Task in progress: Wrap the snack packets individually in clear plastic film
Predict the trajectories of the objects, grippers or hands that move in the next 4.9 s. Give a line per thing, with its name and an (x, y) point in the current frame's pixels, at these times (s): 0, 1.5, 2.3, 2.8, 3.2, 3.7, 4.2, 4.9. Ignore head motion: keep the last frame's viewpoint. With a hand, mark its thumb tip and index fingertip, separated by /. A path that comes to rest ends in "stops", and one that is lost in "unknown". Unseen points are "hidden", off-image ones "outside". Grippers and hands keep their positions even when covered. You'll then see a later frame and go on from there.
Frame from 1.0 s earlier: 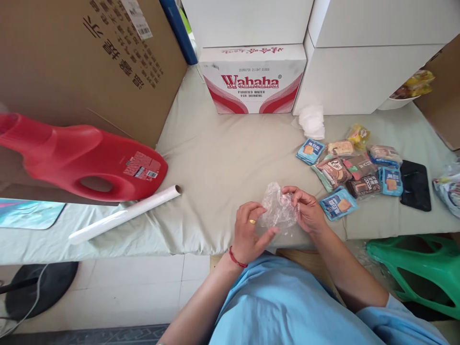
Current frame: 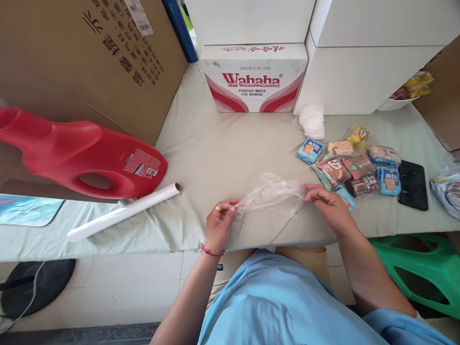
clear plastic film sheet: (270, 196) (274, 203) (263, 204) (264, 208) (266, 196) (269, 189) (288, 218) (288, 224)
left hand: (235, 206)/(232, 210) (259, 213)/(246, 214) (232, 188)/(238, 198) (252, 193)/(247, 191) (244, 167)/(240, 176) (220, 175)/(239, 183) (273, 209)/(267, 211) (251, 221)/(246, 219)
right hand: (308, 197)/(306, 201) (289, 202)/(289, 193) (296, 205)/(290, 205) (300, 206)/(292, 207) (308, 201)/(302, 199) (304, 190)/(301, 188) (305, 216)/(302, 185) (307, 187)/(296, 186)

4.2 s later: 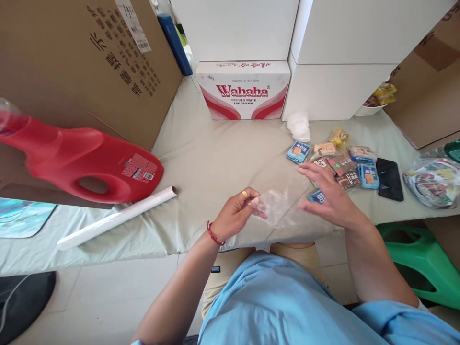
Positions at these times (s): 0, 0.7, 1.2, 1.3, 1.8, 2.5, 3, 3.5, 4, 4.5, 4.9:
clear plastic film sheet: (279, 208) (281, 217) (263, 188) (261, 185) (262, 178) (270, 188) (260, 195) (252, 191) (256, 195) (253, 198) (252, 200)
left hand: (264, 199)/(260, 205) (247, 217)/(242, 216) (234, 176)/(232, 175) (230, 179)/(229, 173) (225, 170)/(224, 179) (245, 189)/(239, 192) (228, 189)/(224, 190) (231, 197)/(229, 186) (211, 197)/(207, 196) (225, 200)/(216, 204) (215, 185)/(213, 184)
right hand: (294, 207)/(291, 180) (295, 180)/(286, 182) (274, 158)/(274, 146) (275, 156)/(276, 144) (275, 151)/(283, 136) (294, 175)/(295, 158) (289, 166)/(289, 167) (281, 179)/(290, 162) (287, 188)/(290, 178) (284, 187)/(287, 179) (282, 190)/(284, 180)

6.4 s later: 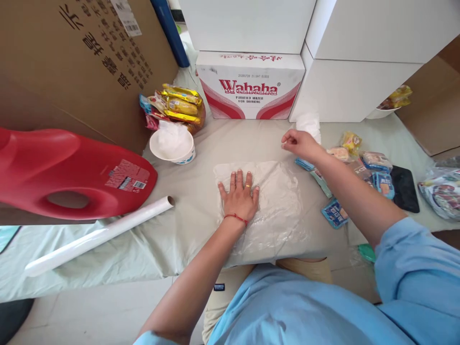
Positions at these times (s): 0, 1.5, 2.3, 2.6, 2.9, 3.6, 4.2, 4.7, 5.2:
clear plastic film sheet: (262, 207) (262, 193) stops
white paper bowl with blue pattern: (173, 147) (260, 186) (259, 187) (261, 189) (264, 190) (267, 195) (361, 200) outside hidden
crumpled white wad: (171, 137) (260, 186) (254, 185) (256, 190) (274, 168) (285, 121) stops
left hand: (256, 188)/(250, 173) (255, 206)/(259, 210) (251, 208)/(259, 204) (251, 204)/(257, 197) (248, 204)/(251, 182) (249, 212)/(262, 210) (280, 219)/(291, 201) (253, 218)/(257, 202) (246, 214)/(249, 202)
right hand: (278, 151)/(279, 148) (303, 211)/(293, 203) (256, 195)/(252, 194) (264, 194)/(261, 194) (274, 174)/(274, 165) (291, 117)/(298, 116) (379, 222)/(369, 219) (398, 134)/(393, 140) (360, 196)/(351, 192)

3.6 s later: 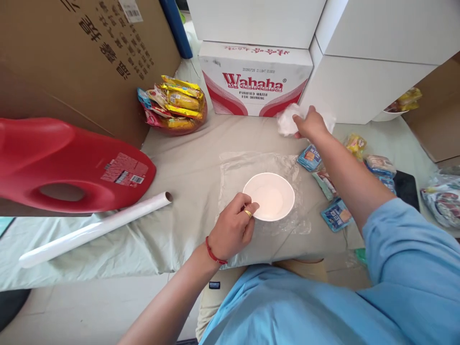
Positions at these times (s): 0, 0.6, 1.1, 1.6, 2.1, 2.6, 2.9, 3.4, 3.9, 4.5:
white paper bowl with blue pattern: (268, 196) (364, 206) outside hidden hidden hidden hidden hidden hidden hidden
translucent red plastic bowl: (180, 114) (180, 114) (180, 114) (180, 114) (181, 112) (182, 120) (185, 123) stops
bunch of assorted snack packets: (172, 103) (172, 103) (172, 103) (172, 103) (175, 102) (176, 109) (180, 114) stops
left hand: (249, 213)/(262, 211) (280, 221)/(291, 204) (252, 218)/(256, 202) (246, 214)/(249, 202) (197, 143)/(190, 127) (191, 142)/(188, 135) (199, 148)/(191, 132) (252, 215)/(255, 200) (245, 199)/(240, 201) (235, 192)/(230, 194)
right hand: (296, 116)/(303, 115) (382, 229)/(371, 225) (407, 140)/(401, 145) (362, 201)/(353, 197) (300, 250)/(295, 240) (277, 214)/(265, 206) (287, 238)/(274, 226) (296, 239)/(282, 233) (281, 219)/(274, 209) (266, 230)/(256, 214)

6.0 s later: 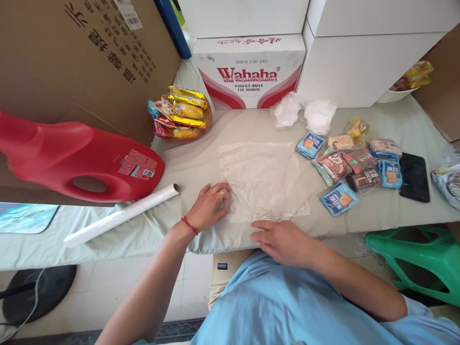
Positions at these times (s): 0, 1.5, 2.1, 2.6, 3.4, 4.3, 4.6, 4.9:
translucent red plastic bowl: (183, 121) (183, 121) (183, 121) (209, 124) (235, 127) (232, 122) (231, 120) (223, 92)
bunch of assorted snack packets: (178, 112) (178, 112) (178, 112) (207, 119) (234, 123) (234, 122) (234, 121) (236, 108)
long yellow snack bar: hidden hidden hidden hidden (248, 128) (261, 183) stops
left hand: (226, 209)/(225, 205) (243, 183)/(236, 168) stops
right hand: (259, 241)/(252, 238) (283, 156)/(282, 147) (219, 130)/(208, 120) (236, 137)/(234, 136) (251, 131)/(250, 128) (253, 145)/(250, 140) (240, 150)/(242, 150) (248, 103)/(257, 109)

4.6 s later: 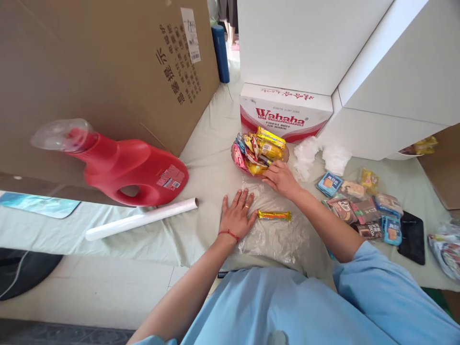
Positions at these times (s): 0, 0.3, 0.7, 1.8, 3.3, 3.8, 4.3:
translucent red plastic bowl: (261, 157) (266, 144) (274, 139) (424, 173) (404, 173) stops
bunch of assorted snack packets: (258, 150) (265, 144) (274, 148) stops
small yellow snack packet: (368, 181) (368, 181) (368, 181) (368, 181) hidden hidden (376, 173)
right hand: (261, 180)/(262, 180) (281, 150)/(285, 153) (302, 149)/(302, 151) (392, 187)/(391, 181) unknown

